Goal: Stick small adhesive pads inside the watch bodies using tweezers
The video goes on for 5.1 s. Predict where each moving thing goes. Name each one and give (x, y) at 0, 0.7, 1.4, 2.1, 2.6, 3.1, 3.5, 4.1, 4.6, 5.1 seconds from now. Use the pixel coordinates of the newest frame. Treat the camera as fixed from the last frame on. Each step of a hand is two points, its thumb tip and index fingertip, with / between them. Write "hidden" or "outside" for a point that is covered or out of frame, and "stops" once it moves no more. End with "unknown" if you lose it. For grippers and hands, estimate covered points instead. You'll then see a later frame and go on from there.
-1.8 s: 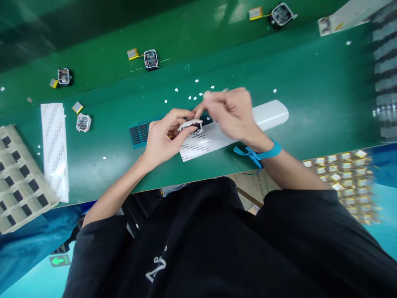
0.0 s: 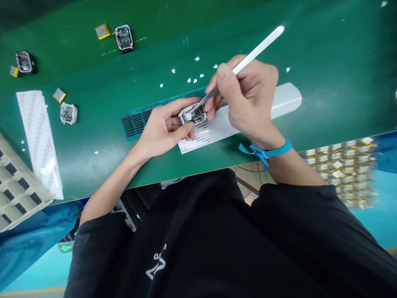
metal tweezers: (239, 68) (231, 72) (230, 76) (220, 93) (234, 60) (191, 111) (191, 120) (193, 113) (199, 104) (208, 101)
white watch body with battery: (194, 115) (195, 117) (183, 108) (189, 113) (172, 88) (143, 75) (146, 83) (148, 78) stops
left hand: (196, 124)/(205, 104) (201, 128)/(205, 110) (184, 111)/(185, 109) (184, 112)/(193, 112) (162, 94)/(176, 86) (151, 77)/(146, 90) (153, 81)/(143, 99) (153, 82)/(150, 80) (155, 83)/(152, 82) (160, 86)/(154, 90)
right hand: (216, 66)/(210, 93) (208, 73)/(207, 98) (211, 81)/(205, 96) (203, 96)/(195, 101) (212, 56)/(190, 43) (182, 109)/(165, 104) (181, 115)/(163, 115) (186, 107)/(164, 106) (189, 102)/(169, 95) (190, 100)/(177, 91)

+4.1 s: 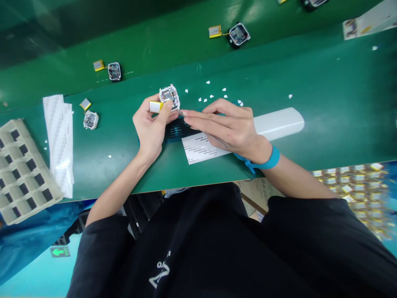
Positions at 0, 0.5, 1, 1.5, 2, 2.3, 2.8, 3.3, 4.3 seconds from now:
metal tweezers: (203, 128) (210, 122) (219, 120) (211, 131) (213, 122) (233, 97) (209, 123) (210, 116) (207, 130)
white watch body with battery: (169, 99) (171, 97) (172, 100) (72, 72) (66, 78) (56, 86) stops
black watch body with battery: (114, 72) (114, 72) (114, 72) (114, 72) (84, 71) (181, 96) (191, 121) (187, 126) (187, 125)
left hand: (170, 99)/(166, 96) (171, 100)/(169, 99) (176, 104)/(170, 106) (80, 63)/(62, 61) (107, 75)/(88, 66) (176, 90)/(172, 71) (194, 116)/(194, 106) (199, 121)/(197, 120) (191, 123)/(187, 117)
right hand: (197, 122)/(178, 120) (200, 118)/(185, 113) (202, 118)/(193, 111) (198, 122)/(188, 121) (203, 119)/(192, 110) (219, 103)/(206, 99) (197, 120)/(193, 118) (200, 115)/(193, 114) (206, 117)/(190, 117)

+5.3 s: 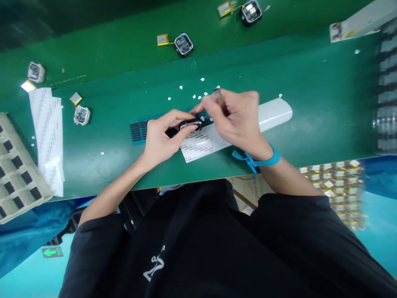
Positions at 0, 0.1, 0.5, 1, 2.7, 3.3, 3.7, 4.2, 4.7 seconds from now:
metal tweezers: (218, 99) (258, 90) (244, 122) (242, 122) hidden (228, 106) (252, 88) (210, 126) (199, 133)
black watch body with battery: (189, 126) (194, 139) (199, 147) (202, 145) (208, 152) (198, 128) (210, 140) (171, 98) (156, 102)
left hand: (198, 127)/(196, 122) (203, 140)/(204, 138) (202, 149)/(203, 146) (200, 145)/(203, 142) (204, 153)/(217, 152) (190, 128)/(197, 126) (186, 131)/(200, 128) (165, 102)/(165, 105) (160, 102)/(151, 114)
right hand: (203, 99)/(198, 115) (243, 81)/(213, 109) (230, 119)/(226, 131) (229, 122)/(226, 137) unknown

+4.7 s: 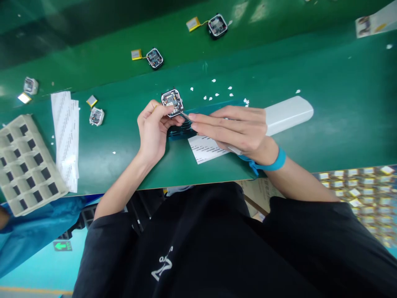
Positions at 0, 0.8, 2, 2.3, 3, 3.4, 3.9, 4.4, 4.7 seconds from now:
metal tweezers: (211, 134) (206, 137) (213, 126) (216, 121) (212, 127) (211, 130) (220, 123) (215, 128) (219, 124)
black watch body with battery: (172, 103) (175, 103) (111, 51) (107, 60) stops
black watch body with battery: (154, 58) (154, 58) (154, 58) (141, 56) (199, 114) (193, 122) (192, 123) (192, 126) (192, 127)
left hand: (172, 103)/(162, 115) (178, 99)/(165, 115) (111, 52)/(104, 52) (149, 70)/(127, 53) (200, 119)/(202, 105) (196, 121)/(202, 112) (196, 121)/(202, 115) (197, 126)/(201, 119) (198, 126)/(199, 122)
right hand: (204, 130)/(189, 126) (197, 135)/(183, 131) (200, 121)/(191, 114) (203, 121)/(193, 114) (200, 120)/(197, 109) (202, 122)/(198, 122) (206, 119)/(202, 120) (204, 117)/(196, 117) (206, 120)/(196, 118)

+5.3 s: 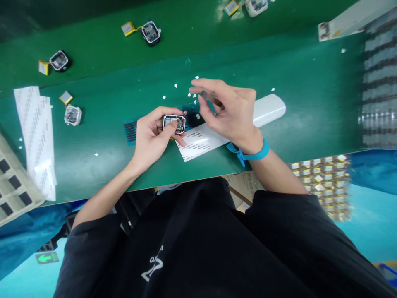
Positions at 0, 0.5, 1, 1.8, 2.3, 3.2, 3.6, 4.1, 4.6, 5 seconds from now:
metal tweezers: (210, 99) (200, 133) (194, 138) (203, 105) (240, 97) (240, 121) (256, 100) (231, 107) (231, 106) (256, 96)
black watch body with battery: (174, 124) (175, 125) (179, 125) (181, 128) (189, 136) (197, 143) (186, 130) (191, 130) (191, 132) (188, 126)
left hand: (183, 119)/(183, 117) (186, 117)/(183, 118) (184, 122)/(184, 112) (188, 124)/(179, 124) (199, 137)/(199, 135) (193, 143)/(201, 143) (194, 131)/(199, 119) (200, 143)/(204, 120) (201, 144)/(204, 122) (191, 127)/(197, 116)
right hand: (200, 102)/(187, 88) (199, 117)/(181, 117) (193, 120)/(175, 118) (179, 121)/(180, 122) (220, 89)/(199, 119) (228, 120)/(222, 130) (240, 94)/(228, 107) (212, 105)/(207, 118) (210, 104)/(204, 119) (226, 92)/(212, 103)

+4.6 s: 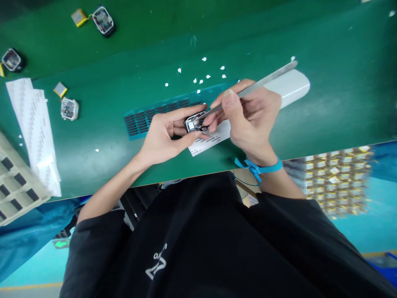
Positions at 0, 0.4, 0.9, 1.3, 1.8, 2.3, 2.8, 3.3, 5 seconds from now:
metal tweezers: (248, 90) (280, 75) (240, 87) (233, 95) (221, 86) (194, 125) (195, 131) (195, 128) (200, 113)
black watch body with battery: (197, 123) (193, 117) (188, 115) (189, 116) (154, 82) (157, 87) (160, 92) (163, 89) (94, 25)
left hand: (208, 137)/(212, 112) (197, 119)/(203, 105) (194, 113)/(198, 110) (191, 113)/(198, 112) (149, 86)/(152, 85) (157, 84)/(147, 101) (161, 90)/(148, 103) (162, 86)/(155, 97) (57, 31)/(45, 22)
right hand: (222, 89)/(213, 108) (242, 73)/(223, 89) (218, 90)/(212, 108) (218, 92)/(206, 91) (199, 85)/(184, 64) (177, 122)/(168, 113) (179, 125)/(166, 124) (180, 125)/(165, 119) (187, 104)/(173, 104)

